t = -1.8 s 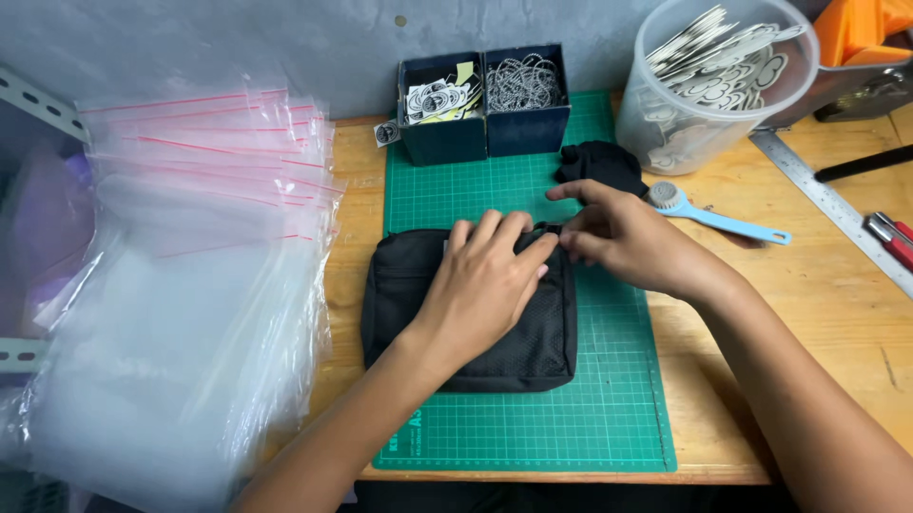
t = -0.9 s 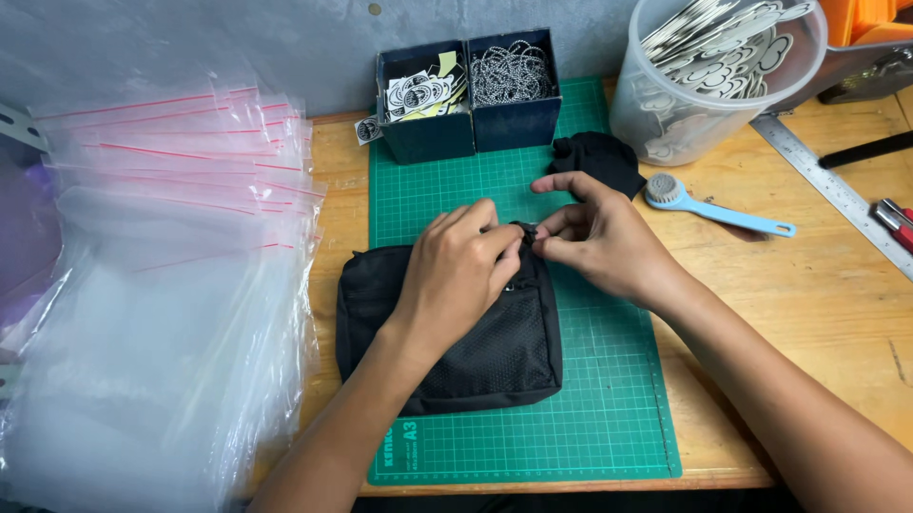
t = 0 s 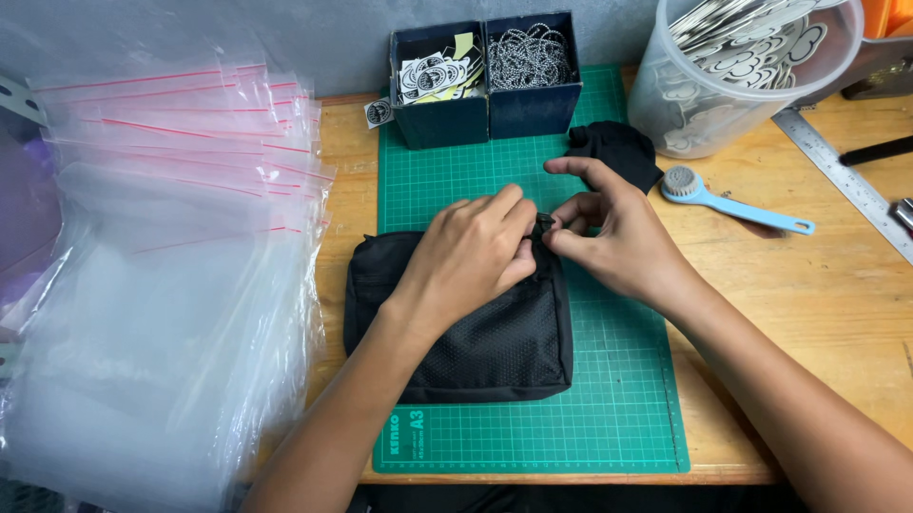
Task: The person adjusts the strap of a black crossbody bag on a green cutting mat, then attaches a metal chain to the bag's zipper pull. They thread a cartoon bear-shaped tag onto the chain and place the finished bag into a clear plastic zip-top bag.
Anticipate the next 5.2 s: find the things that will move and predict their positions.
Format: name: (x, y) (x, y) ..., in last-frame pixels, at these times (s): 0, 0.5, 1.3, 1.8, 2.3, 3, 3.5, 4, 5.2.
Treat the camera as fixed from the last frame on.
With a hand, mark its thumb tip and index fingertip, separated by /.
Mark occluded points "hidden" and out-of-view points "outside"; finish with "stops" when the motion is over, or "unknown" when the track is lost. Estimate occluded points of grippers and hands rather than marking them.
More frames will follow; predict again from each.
silver metal ball chain: hidden hidden hidden hidden hidden (533, 30) (566, 145) (547, 190) (534, 213)
left hand: (524, 243)/(518, 237) (521, 244)/(530, 240) (495, 235)/(510, 229) (507, 229)/(505, 228) (505, 220)/(509, 213) (516, 219)/(521, 201) (512, 213)/(517, 204) (509, 208)/(516, 202) (502, 205)/(513, 201)
right hand: (557, 240)/(543, 173) (557, 239)/(547, 172) (557, 241)/(548, 185) (535, 243)/(536, 200) (549, 117)/(550, 103) outside (584, 95)/(577, 70) (546, 192)/(560, 172) (532, 214)/(522, 168)

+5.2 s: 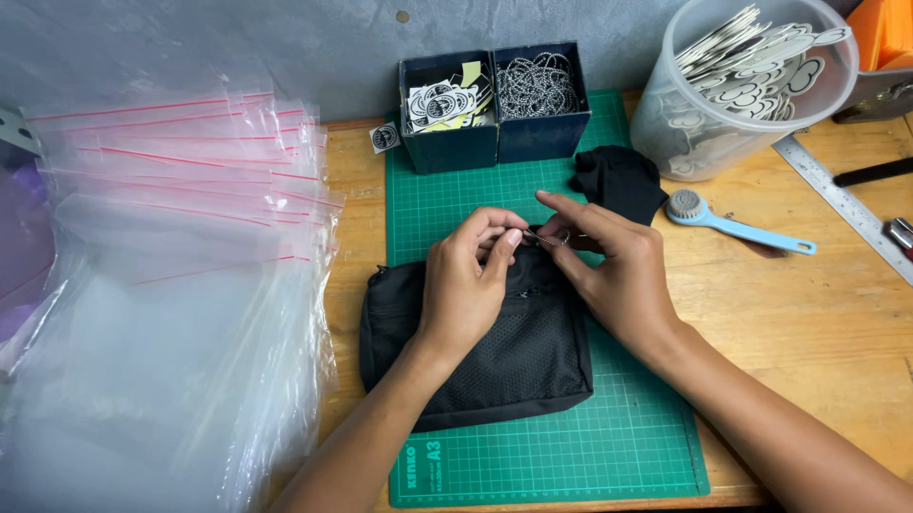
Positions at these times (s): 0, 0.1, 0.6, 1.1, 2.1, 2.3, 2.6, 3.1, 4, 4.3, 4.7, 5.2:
silver metal ball chain: (549, 238) (550, 239) (535, 235) (549, 240) (560, 214) (560, 213) (550, 212) (542, 236) (561, 214) (580, 226) (594, 234) (567, 219)
left hand: (516, 230)/(527, 226) (516, 231)/(527, 227) (519, 228)/(528, 225) (519, 228)/(528, 224) (529, 248)/(527, 225) (534, 247)/(537, 211) (519, 240)/(502, 207) (502, 226)/(488, 205) (563, 233)/(568, 212) (575, 231)/(582, 229) (590, 241)/(593, 240) (566, 229)/(569, 224)
right hand: (547, 239)/(537, 195) (547, 238)/(533, 200) (554, 230)/(535, 202) (543, 241)/(546, 196) (545, 240)/(554, 193) (546, 237)/(556, 192) (545, 228)/(549, 205) (573, 201)/(576, 176) (569, 210)/(569, 198) (631, 162)/(630, 149) (821, 43)/(802, 25) (769, 121)/(846, 30)

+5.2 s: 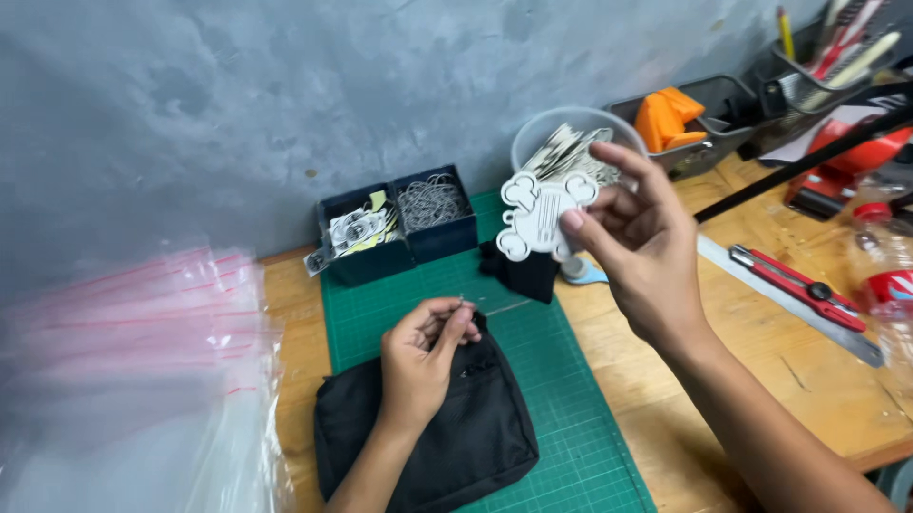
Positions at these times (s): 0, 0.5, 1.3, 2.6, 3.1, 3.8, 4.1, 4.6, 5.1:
silver metal ball chain: (466, 305) (452, 300) (448, 297) (436, 328) (445, 320) (455, 317) (455, 320) hidden hidden
brown and white cartoon bear-shaped tag: (545, 217) (512, 284) (499, 301) (497, 300) (500, 295) (485, 310) (482, 318) stops
left hand: (466, 314)/(470, 308) (456, 308)/(460, 303) (448, 305)/(449, 302) (458, 322)/(458, 293) (459, 323)/(460, 289) (464, 316)/(466, 317) (467, 319)/(469, 313) (460, 327)/(468, 314) (457, 327)/(467, 316)
right hand: (569, 213)/(596, 149) (525, 285)/(536, 265) (512, 310)/(523, 298) (508, 308)/(517, 298) (513, 302)/(523, 294) (497, 309)/(495, 309) (495, 315)/(491, 316) (500, 321)/(489, 330) (501, 327)/(494, 339)

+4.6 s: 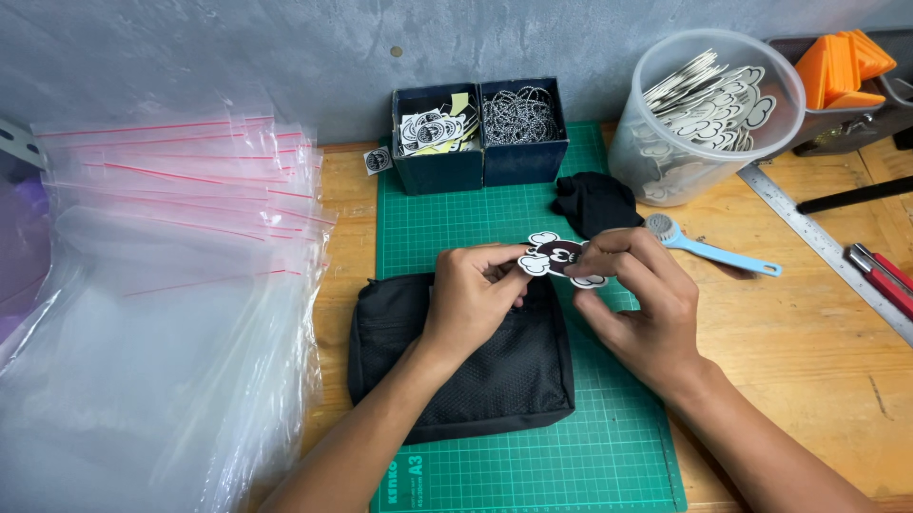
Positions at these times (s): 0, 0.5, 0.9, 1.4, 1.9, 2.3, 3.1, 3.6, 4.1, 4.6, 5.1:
silver metal ball chain: hidden hidden hidden hidden (510, 269) (513, 253) (531, 243) (524, 257) (520, 264) (541, 249) (542, 252)
brown and white cartoon bear-shaped tag: (564, 259) (564, 259) (561, 256) (562, 253) (558, 251) (563, 247) (593, 216) (594, 221) (588, 222) (575, 235) (569, 241)
left hand: (531, 262)/(544, 251) (527, 261)/(541, 252) (529, 264)/(542, 252) (523, 257)/(539, 249) (512, 245)/(536, 240) (518, 245)/(534, 233) (528, 245)/(536, 233) (542, 260)/(538, 230) (526, 264)/(538, 228) (535, 255)/(535, 237) (543, 259)/(543, 241)
right hand: (583, 265)/(571, 272) (581, 272)/(574, 282) (585, 268)/(574, 278) (587, 267)/(577, 276) (577, 269)/(577, 281) (589, 254)/(583, 263) (599, 242)/(607, 198) (611, 224)/(601, 247) (605, 226)/(598, 246) (592, 237)/(585, 258) (587, 241)/(578, 263)

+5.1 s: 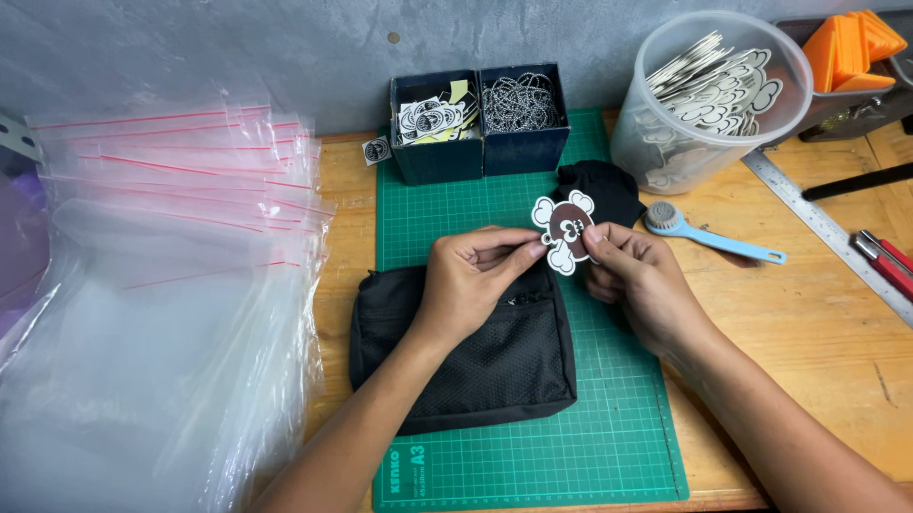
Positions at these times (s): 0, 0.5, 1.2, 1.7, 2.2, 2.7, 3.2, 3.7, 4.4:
silver metal ball chain: (542, 241) (543, 239) (541, 244) (527, 239) (520, 240) (512, 250) (528, 250) (538, 233) (532, 226)
brown and white cartoon bear-shaped tag: (569, 229) (572, 229) (569, 231) (561, 236) (556, 266) (531, 281) (531, 285) (540, 286) (538, 288)
left hand: (543, 248)/(543, 229) (542, 245)/(545, 228) (541, 253)/(543, 233) (524, 234)/(528, 227) (505, 222)/(513, 208) (501, 227)/(515, 239) (522, 247)/(530, 250) (537, 239)/(537, 221) (531, 234)/(528, 227)
right hand: (588, 230)/(578, 253) (589, 229)/(584, 252) (584, 230)/(580, 259) (567, 249)/(573, 247) (559, 281)/(567, 279) (542, 335)/(587, 371) (521, 257)/(521, 257) (532, 246)/(529, 251) (520, 254)/(527, 264)

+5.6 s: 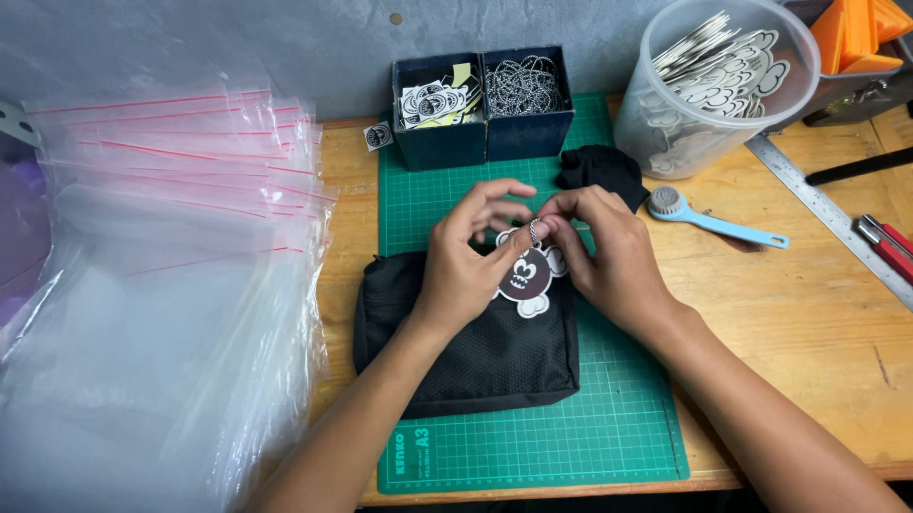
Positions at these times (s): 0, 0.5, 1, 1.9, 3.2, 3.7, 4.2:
brown and white cartoon bear-shaped tag: (525, 274) (520, 274) (520, 267) (520, 271) (543, 273) stops
left hand: (543, 226)/(528, 196) (528, 249)/(531, 249) (528, 239)/(530, 239) (530, 245)/(535, 236) (534, 238)/(544, 234) (535, 237)/(542, 225) (522, 234)/(530, 208)
right hand: (549, 218)/(546, 215) (540, 238)/(545, 234) (544, 238)/(548, 240) (544, 234)/(545, 235) (547, 234)/(547, 235) (542, 235)/(545, 237) (531, 241)/(533, 241)

